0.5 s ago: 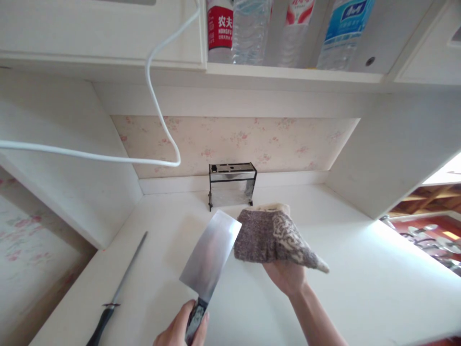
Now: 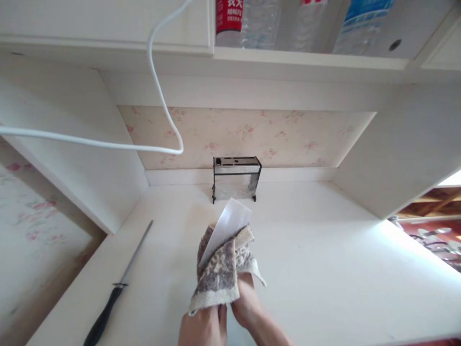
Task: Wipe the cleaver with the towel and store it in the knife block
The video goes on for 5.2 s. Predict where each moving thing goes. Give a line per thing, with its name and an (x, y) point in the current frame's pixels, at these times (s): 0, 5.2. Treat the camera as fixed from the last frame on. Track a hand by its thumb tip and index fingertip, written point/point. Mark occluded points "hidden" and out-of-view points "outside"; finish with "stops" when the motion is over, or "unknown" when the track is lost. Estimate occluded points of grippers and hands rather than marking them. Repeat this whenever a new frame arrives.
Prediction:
steel cleaver: (225, 233) (261, 260)

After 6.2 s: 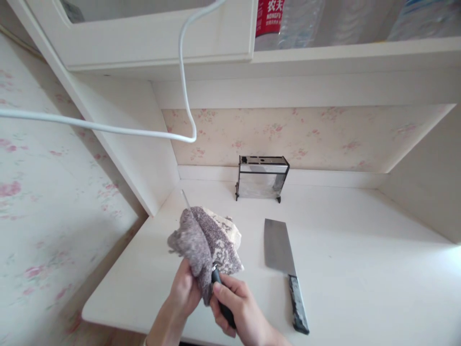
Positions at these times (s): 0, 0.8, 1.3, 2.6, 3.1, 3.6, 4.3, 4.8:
gray patterned towel: (206, 246) (215, 228) (176, 234) (166, 224) (175, 255) (193, 263) (209, 253) (274, 277)
black-handled honing steel: (212, 261) (232, 279) (256, 278) (252, 277) (254, 256) (247, 259) stops
left hand: (203, 252)/(203, 254) (209, 209)/(214, 209) (159, 226)/(168, 216) (145, 216)/(156, 204) (158, 245)/(166, 226) (178, 247)/(192, 232) (197, 252)/(211, 240) (269, 302)/(271, 298)
right hand: (215, 281)/(215, 302) (247, 315)/(233, 323) (264, 302)/(249, 305) (264, 311)/(253, 295) (253, 275)/(244, 273) (239, 283)/(237, 272) (257, 275)/(244, 264) (295, 268)/(284, 256)

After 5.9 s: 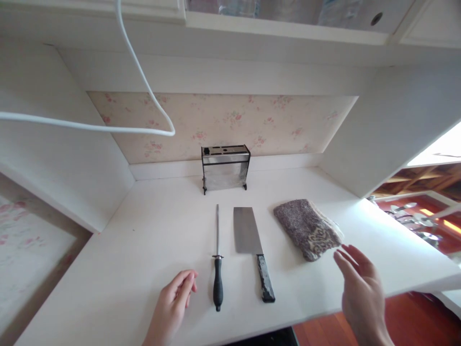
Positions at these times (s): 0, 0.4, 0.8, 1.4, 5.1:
steel cleaver: (251, 242) (251, 242) (251, 242) (251, 242) (241, 140)
right hand: (335, 253)/(341, 247) (274, 243)/(275, 251) (272, 242)/(273, 250) (271, 243)/(272, 251) (241, 122)/(245, 126)

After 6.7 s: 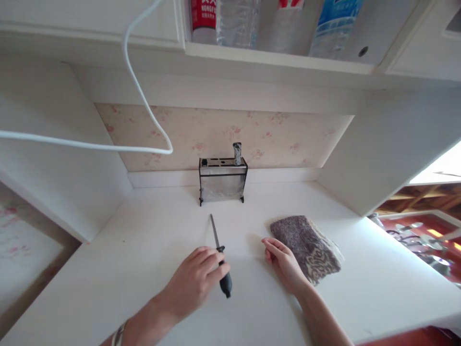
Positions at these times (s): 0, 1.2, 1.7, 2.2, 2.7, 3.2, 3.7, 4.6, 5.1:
black-handled honing steel: (220, 249) hidden (216, 118) (218, 123) (222, 146) (223, 152) (223, 154) (282, 162) (282, 162)
right hand: (266, 241)/(262, 242) (259, 245)/(255, 250) (259, 245)/(255, 250) (258, 246)/(254, 251) (257, 246)/(254, 252) (257, 246)/(253, 252) (257, 247)/(253, 253) (247, 177)/(249, 173) (237, 170)/(238, 164)

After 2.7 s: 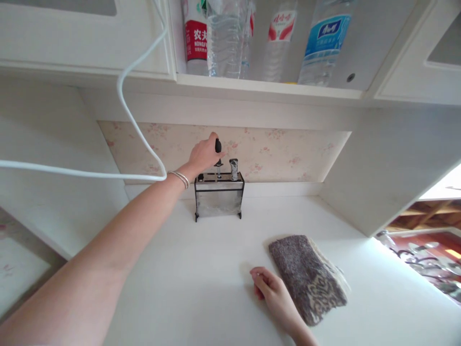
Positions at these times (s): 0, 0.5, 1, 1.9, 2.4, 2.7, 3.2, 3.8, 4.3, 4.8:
gray patterned towel: (309, 277) (309, 277) (309, 277) (309, 277) (309, 277) (309, 277) (309, 277) (309, 277) (331, 305) (322, 305)
black-handled honing steel: (218, 162) (220, 168) (220, 169) (279, 178) stops
metal knife block: (219, 197) (219, 197) (219, 197) (219, 197) (218, 196) (233, 196) (274, 197) (275, 199) stops
left hand: (224, 154)/(218, 140) (225, 168)/(219, 157) (226, 169)/(220, 156) (191, 196)/(191, 192) (197, 194)/(198, 187) unknown
right hand: (253, 273)/(249, 278) (252, 273)/(248, 279) (253, 273)/(249, 280) (243, 194)/(245, 190) (233, 187)/(235, 180) (254, 190)/(252, 182) (295, 192)/(295, 182) (294, 208)/(299, 195) (317, 294)/(309, 276) (216, 270)/(216, 271)

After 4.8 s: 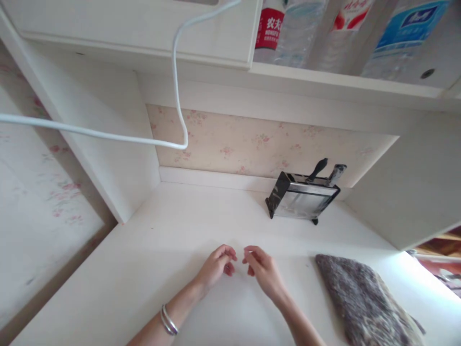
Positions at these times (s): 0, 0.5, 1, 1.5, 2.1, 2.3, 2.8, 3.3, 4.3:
left hand: (232, 256)/(235, 257) (231, 251)/(230, 253) (228, 256)/(231, 254) (228, 256)/(231, 254) (229, 255)/(231, 254) (229, 255)/(231, 254) (229, 255)/(231, 254) (229, 255)/(231, 254) (251, 238)/(253, 237)
right hand: (248, 250)/(245, 251) (228, 248)/(223, 250) (227, 250)/(220, 252) (227, 250)/(220, 252) (227, 250)/(221, 252) (228, 250)/(221, 253) (227, 250)/(221, 253) (228, 250)/(220, 253) (266, 229)/(262, 228)

